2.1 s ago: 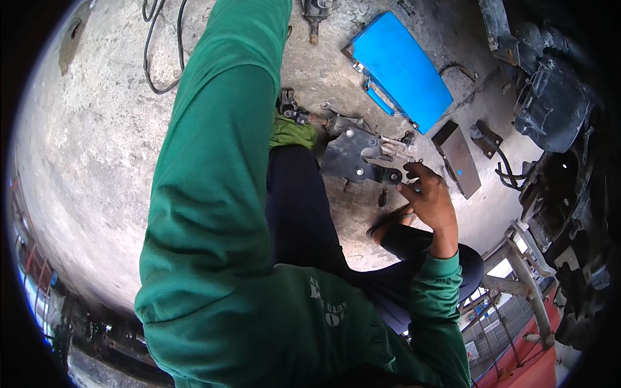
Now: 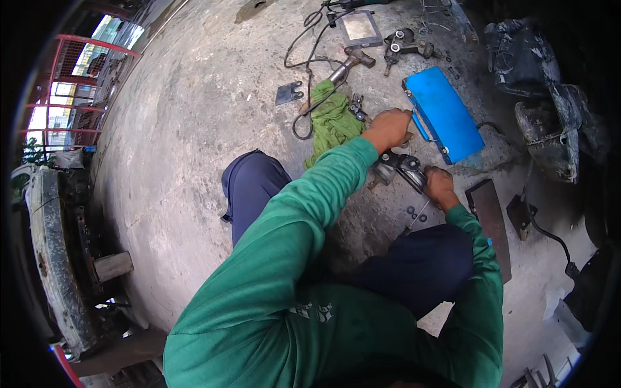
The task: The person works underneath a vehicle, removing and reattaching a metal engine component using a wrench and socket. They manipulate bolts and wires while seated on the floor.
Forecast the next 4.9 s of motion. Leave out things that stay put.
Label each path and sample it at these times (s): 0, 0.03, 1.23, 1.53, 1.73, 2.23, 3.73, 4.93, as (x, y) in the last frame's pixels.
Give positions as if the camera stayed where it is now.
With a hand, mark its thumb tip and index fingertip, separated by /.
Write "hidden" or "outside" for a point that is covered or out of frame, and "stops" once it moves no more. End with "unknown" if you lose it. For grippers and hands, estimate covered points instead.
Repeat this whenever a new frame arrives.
grey metal gearbox with bolted black plate: (400, 167) (402, 167) (389, 153) (388, 147) (389, 144) (393, 145) stops
slim silver combination wrench: hidden hidden (408, 138) (415, 144) (413, 146) (418, 146) (426, 161) (428, 142)
left hand: (407, 141)/(405, 133) (407, 139)/(403, 131) (390, 140)/(378, 134) (382, 128)/(380, 129) (384, 128)/(380, 125) (389, 135)/(379, 126) (397, 142)/(391, 136) (394, 140)/(386, 135)
right hand: (427, 180)/(427, 174) (428, 181)/(429, 174) (409, 145)/(417, 143) (412, 151)/(421, 150) (408, 149)/(417, 146) (409, 150)/(420, 147) (416, 152)/(423, 167) (425, 139)/(437, 153)

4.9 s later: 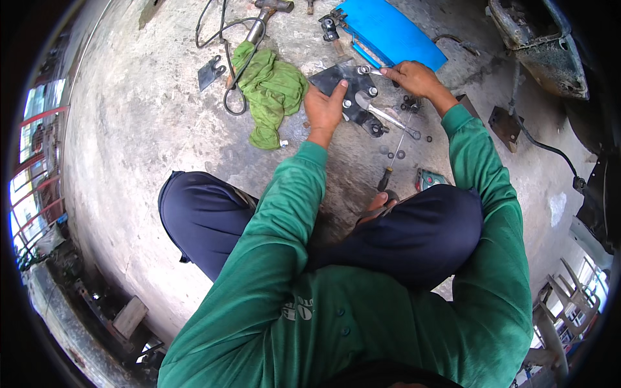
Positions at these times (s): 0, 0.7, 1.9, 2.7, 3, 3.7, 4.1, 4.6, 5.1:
grey metal gearbox with bolted black plate: (347, 92) (346, 95) (364, 93) (349, 108) (341, 124) (352, 125) (345, 116) (347, 118) (339, 124)
slim silver combination wrench: (384, 73) (382, 84) (400, 135) (390, 134) (463, 172) stops
large silver combination wrench: (386, 116) (386, 116) hidden hidden (370, 148) (372, 140) (373, 158) (384, 156) (387, 95)
left hand: (345, 82)/(334, 80) (344, 82)/(330, 83) (373, 108)/(360, 89) (376, 139)/(362, 128) (374, 172)/(352, 151) (386, 120)/(377, 99) (400, 123)/(385, 109) (396, 116)/(381, 103) (313, 127)/(303, 139)
right hand: (380, 71)/(399, 82) (380, 83)/(387, 91) (393, 128)/(388, 140) (387, 136)/(388, 144) (375, 152)/(379, 155) (377, 146)/(381, 154) (372, 148)/(375, 161) (388, 163)/(391, 170) (390, 118)/(389, 98)

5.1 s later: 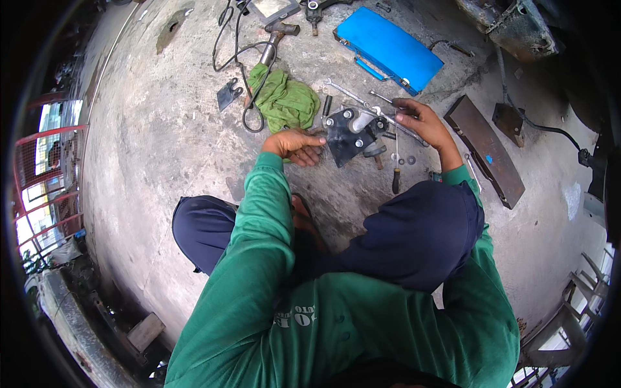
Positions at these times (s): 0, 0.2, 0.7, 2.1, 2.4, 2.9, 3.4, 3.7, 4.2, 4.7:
grey metal gearbox with bolted black plate: (351, 134) (352, 133) (392, 128) (547, 124) (544, 102) (529, 54) (530, 48) (533, 50) (537, 55) (531, 46)
left hand: (327, 137)/(319, 150) (333, 138)/(334, 143) (366, 114)/(367, 116) (528, 80)/(533, 93) (527, 71)/(525, 62) (508, 31)/(511, 31) (505, 25)/(503, 23) (508, 27)/(504, 22) (517, 34)/(512, 29) (506, 25)/(508, 27)
right hand: (396, 123)/(394, 105) (368, 147)/(368, 110) (405, 156)/(401, 107) (575, 116)/(555, 103) (574, 93)/(548, 84) (563, 67)/(538, 50) (567, 60)/(543, 41) (556, 74)/(549, 58) (543, 64)/(547, 59) (548, 60)/(548, 56)

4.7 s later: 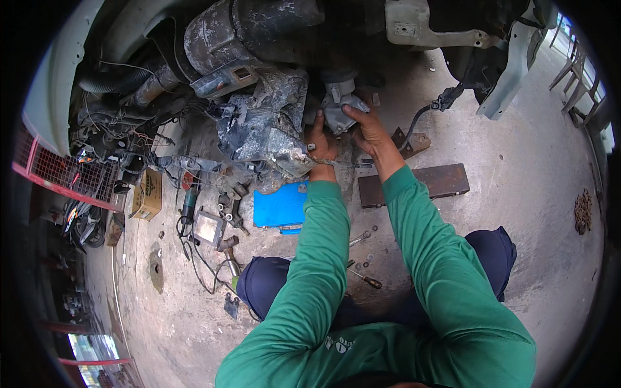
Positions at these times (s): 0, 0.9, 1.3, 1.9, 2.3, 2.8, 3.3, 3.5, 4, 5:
grey metal gearbox with bolted black plate: (341, 102) hidden hidden hidden hidden hidden (373, 90) (361, 98) (387, 120) (415, 214)
black plastic fuse box with wiring harness: (236, 128) (236, 128) (231, 128) (239, 128) (244, 128) (213, 122) (215, 102) (222, 104) (226, 114) (246, 112)
left hand: (318, 111)/(323, 104) (264, 141)/(265, 131) (257, 127)/(254, 123) (240, 126)/(249, 117) (244, 164)/(253, 143) (208, 145)/(213, 118) (212, 112)/(217, 105) (214, 114)/(226, 110) (198, 135)/(212, 125) (244, 131)/(251, 106)
right hand: (347, 106)/(352, 89) (381, 86)/(367, 83) (379, 85)/(365, 82) (378, 81)/(362, 76) (385, 87)/(368, 81) (380, 90)/(360, 84) (378, 92)/(365, 84) (370, 95)/(361, 85) (389, 130)/(399, 99) (434, 217)/(433, 199)

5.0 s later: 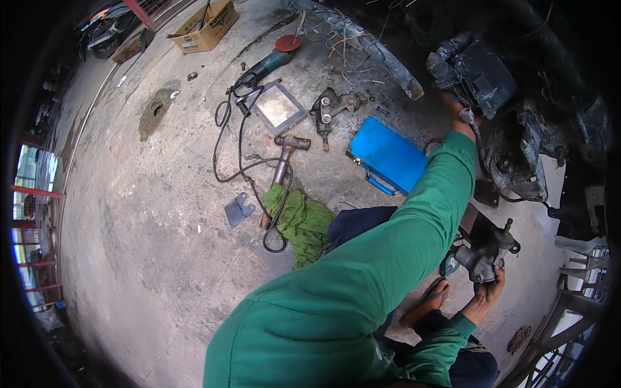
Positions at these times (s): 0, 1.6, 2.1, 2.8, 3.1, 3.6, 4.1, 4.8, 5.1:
black plastic fuse box with wiring harness: (477, 76) (504, 65) (504, 65) (501, 61) (513, 83) (499, 59) stops
left hand: (437, 73)/(460, 64) (448, 57)/(480, 65) (450, 58)/(486, 69) (438, 57)/(463, 64) (452, 108)/(461, 112) (458, 57)/(478, 60) (496, 74)/(459, 50) (489, 71)/(457, 51) (495, 67)/(459, 51)
right hand: (497, 267)/(497, 252) (515, 127)/(520, 102) (498, 101)/(495, 88) (502, 75)/(514, 67) (518, 91)/(532, 86) (508, 71)/(523, 68) (505, 71)/(520, 71) unknown

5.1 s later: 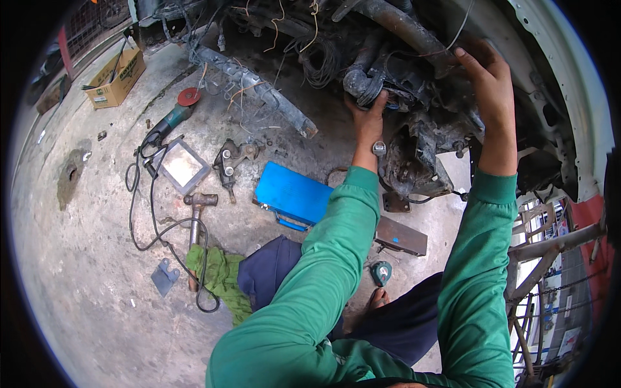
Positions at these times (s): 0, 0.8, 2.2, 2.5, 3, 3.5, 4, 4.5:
black plastic fuse box with wiring harness: (393, 83) (396, 83) (398, 90) (375, 91) (359, 107) (388, 109) stops
thin tan wire piece: (313, 27) (313, 27) (313, 27) (313, 27) (323, 11) (319, 18) (306, 13) (323, 34)
left hand: (385, 93)/(350, 85) (396, 97)/(356, 81) (350, 103)/(366, 97) (339, 96)/(360, 92) (315, 86)/(318, 84) (317, 4)/(310, 12) outside (319, 90)/(313, 104)
right hand: (460, 49)/(460, 36) (413, 105)/(443, 85) (413, 104)/(424, 94) (379, 97)/(389, 82) (328, 32)/(322, 39) (325, 35)/(322, 25) (305, 29)/(309, 27) (328, 63)/(333, 63)

